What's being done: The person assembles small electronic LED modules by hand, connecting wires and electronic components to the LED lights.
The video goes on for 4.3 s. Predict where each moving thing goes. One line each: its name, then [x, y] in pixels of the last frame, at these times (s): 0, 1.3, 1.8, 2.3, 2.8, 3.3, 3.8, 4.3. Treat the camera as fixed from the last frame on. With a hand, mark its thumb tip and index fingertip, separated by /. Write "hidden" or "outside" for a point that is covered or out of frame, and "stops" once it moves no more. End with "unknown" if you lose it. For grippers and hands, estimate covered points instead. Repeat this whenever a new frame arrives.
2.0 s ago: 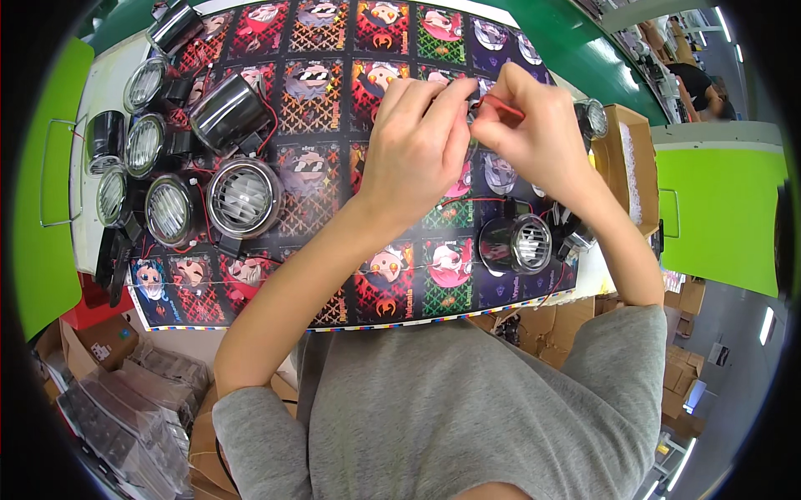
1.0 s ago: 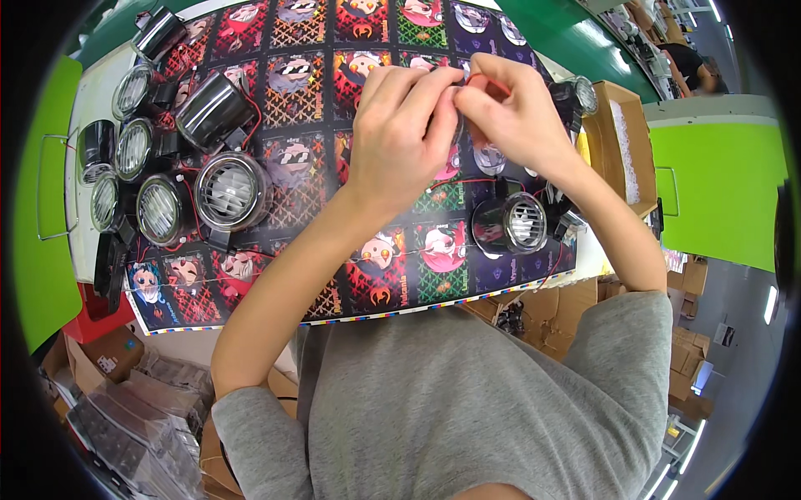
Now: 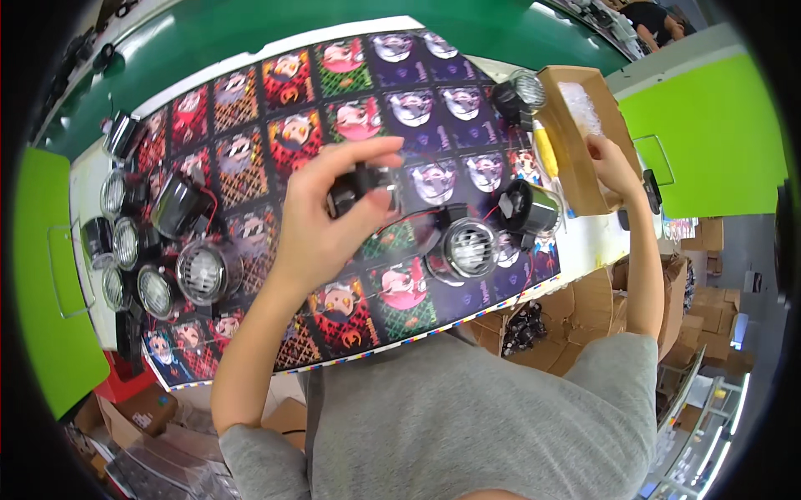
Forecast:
black cylindrical LED lamp with red wires: [365, 191] [364, 200] [366, 201] [369, 204] [342, 176] [356, 185] [359, 176] [364, 167]
small clear plastic grommet: hidden [408, 108] [421, 97] [414, 130] hidden hidden hidden hidden
left hand: [378, 186]/[390, 147] [388, 125]/[405, 122] [399, 122]/[414, 122] [400, 140]/[408, 138] [355, 185]/[337, 154] [350, 177]/[353, 143] [367, 168]/[351, 130] [371, 167]/[355, 120]
right hand: [580, 155]/[583, 153] [424, 116]/[426, 34] [433, 105]/[440, 18] [420, 136]/[404, 96] [411, 132]/[415, 117] [393, 170]/[381, 152] [382, 155]/[370, 146] [378, 157]/[366, 137]

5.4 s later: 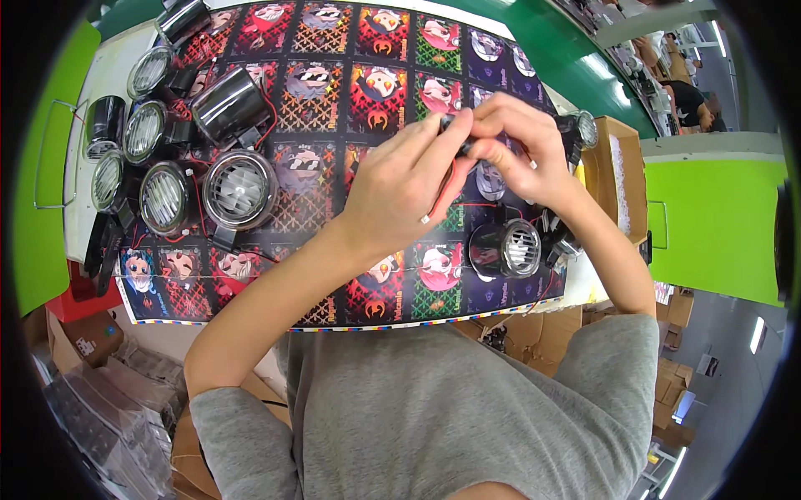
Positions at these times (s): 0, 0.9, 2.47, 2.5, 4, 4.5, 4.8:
black cylindrical LED lamp with red wires: [456, 140] [453, 161] [452, 179] [452, 179] hidden hidden hidden
black cylindrical LED lamp with red wires: [229, 106] [229, 106] [229, 106] [229, 106] [270, 91] [251, 125] [242, 146]
left hand: [465, 162]/[469, 113] [459, 173]/[478, 129] [452, 203]/[479, 164] [455, 206]/[481, 166] [286, 103]/[294, 43] [301, 91]/[268, 76] [271, 112]/[255, 93]
right hand: [470, 151]/[476, 136] [483, 165]/[475, 150] [479, 206]/[480, 183] [480, 207]/[483, 186] [598, 198]/[598, 196] [599, 193]/[603, 193] [599, 190]/[603, 189]

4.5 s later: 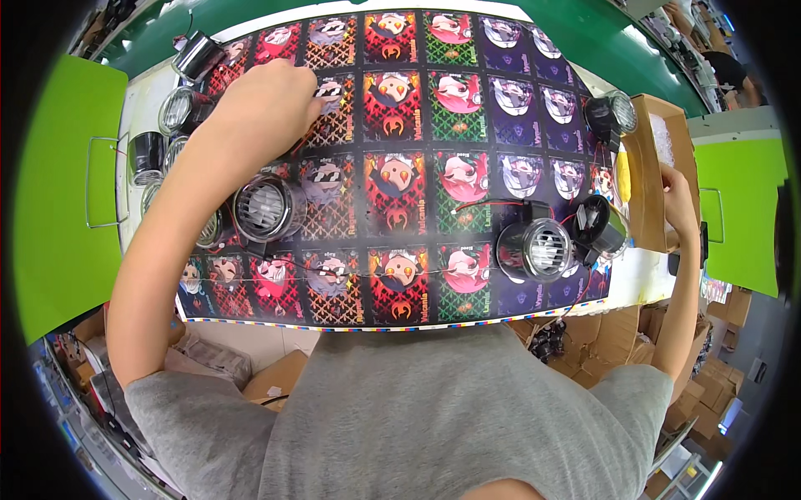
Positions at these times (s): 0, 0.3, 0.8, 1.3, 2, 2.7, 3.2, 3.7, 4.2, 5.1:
black cylindrical LED lamp with red wires: [271, 148] [266, 167] [299, 160] [352, 151] [358, 150] [463, 154] [456, 144] [471, 136] [473, 152] [476, 183]
small clear plastic grommet: hidden hidden hidden [519, 124] [498, 131] [482, 121] [473, 115] [488, 117] hidden hidden
left hand: [318, 107]/[285, 98] [290, 132]/[273, 117] [307, 114]/[300, 111] [462, 125]/[482, 96] [482, 131]/[449, 65] [436, 127]/[434, 116] [485, 146]/[479, 108] [500, 143]/[477, 95] [502, 154]/[477, 65] [488, 195]/[497, 125]
right hand: [648, 181]/[652, 180] [648, 178]/[652, 176] [676, 170]/[681, 171] [541, 131]/[528, 107] [507, 138]/[500, 97] [479, 57]/[494, 44] [548, 64]/[531, 52] [499, 119]/[492, 108] [502, 135]/[501, 117] [663, 116]/[664, 104]

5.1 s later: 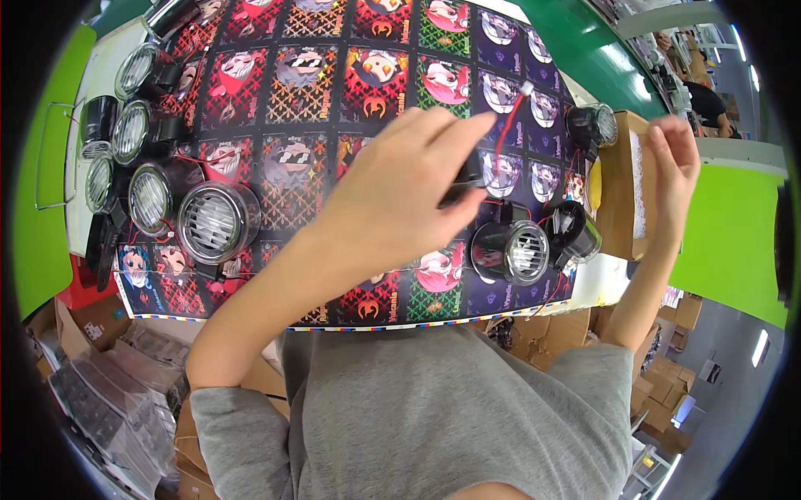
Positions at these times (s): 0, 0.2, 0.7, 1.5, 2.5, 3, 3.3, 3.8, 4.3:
black cylindrical LED lamp with red wires: [461, 177] [427, 192] [410, 203] [416, 193] [411, 201] [415, 185] [420, 138] [395, 141] [395, 137]
small clear plastic grommet: hidden hidden hidden [486, 53] [483, 92] hidden hidden hidden hidden
left hand: [466, 191]/[487, 119] [436, 219]/[448, 153] [378, 186]/[377, 185] [452, 114]/[445, 101] [457, 104]/[462, 101] [460, 82]/[466, 70] [430, 124]/[430, 107] [422, 165]/[410, 115] [425, 197]/[380, 140]
right hand: [640, 129]/[642, 118] [621, 183]/[619, 179] [629, 182]/[626, 177] [508, 65]/[488, 45] [504, 101]/[490, 77] [491, 74]/[492, 60] [496, 48]/[511, 39] [437, 155]/[424, 130] [437, 168]/[426, 160]

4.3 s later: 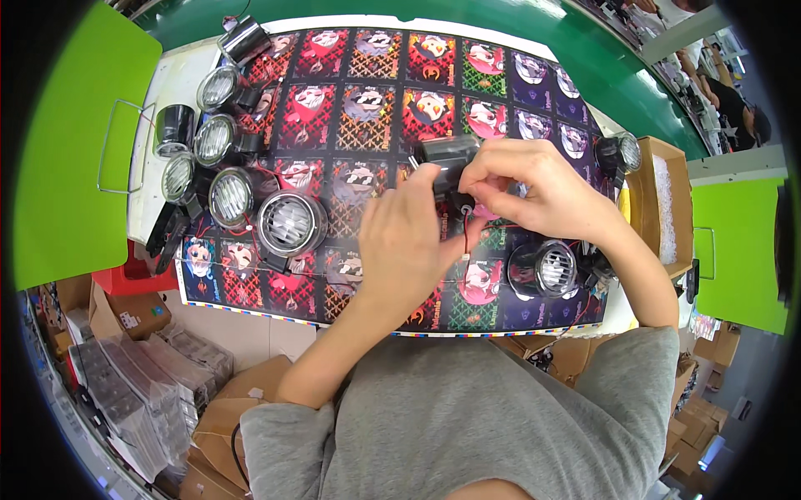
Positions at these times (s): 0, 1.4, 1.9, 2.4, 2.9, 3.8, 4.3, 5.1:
black cylindrical LED lamp with red wires: [447, 166] [455, 153] [477, 185] [477, 184] [474, 184] [477, 182] [480, 198] [479, 187]
left hand: [471, 220]/[434, 168] [466, 177]/[444, 120] [490, 206]/[469, 152] [487, 200]/[479, 158] [481, 207]/[474, 174] [485, 210]/[475, 165] [487, 214]/[469, 163] [487, 203]/[478, 173]
right hand: [481, 192]/[472, 185] [498, 146]/[488, 136] [503, 161]/[494, 149] [505, 167]/[497, 160] [503, 178]/[496, 165] [509, 175]/[500, 159] [514, 174]/[502, 161] [505, 172]/[502, 172]

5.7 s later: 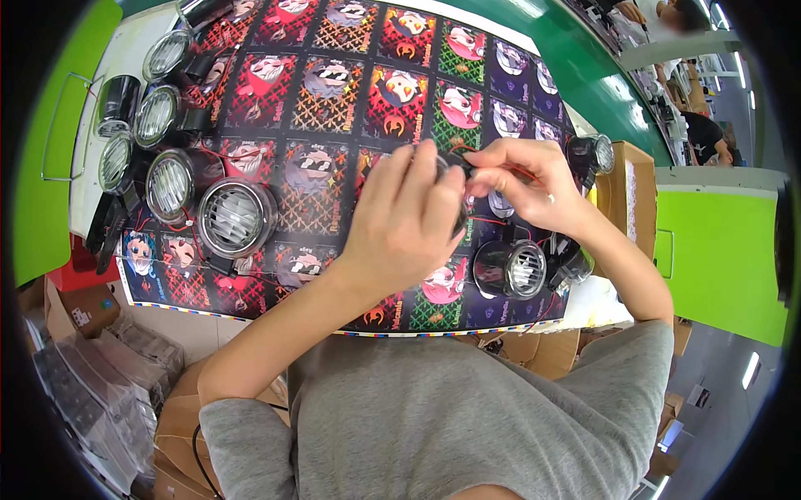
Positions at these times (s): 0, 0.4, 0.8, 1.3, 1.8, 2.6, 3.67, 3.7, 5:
black cylindrical LED lamp with red wires: [451, 191] [434, 208] [447, 210] [450, 211] [463, 192] [473, 212] [456, 236] [453, 234] [465, 215]
left hand: [460, 212]/[453, 171] [443, 239]/[433, 148] [467, 208]/[464, 160] [483, 201]/[468, 157] [481, 199]/[463, 156] [491, 218]/[475, 168] [464, 202]/[461, 178] [461, 198]/[461, 178] [454, 199]/[458, 167]
right hand: [480, 175]/[471, 167] [471, 183]/[465, 173] [482, 190]/[470, 163] [485, 181]/[477, 167] [499, 185]/[495, 175] [493, 193]/[492, 178] [468, 210]/[475, 194] [468, 209]/[474, 193] [483, 198]/[479, 187]

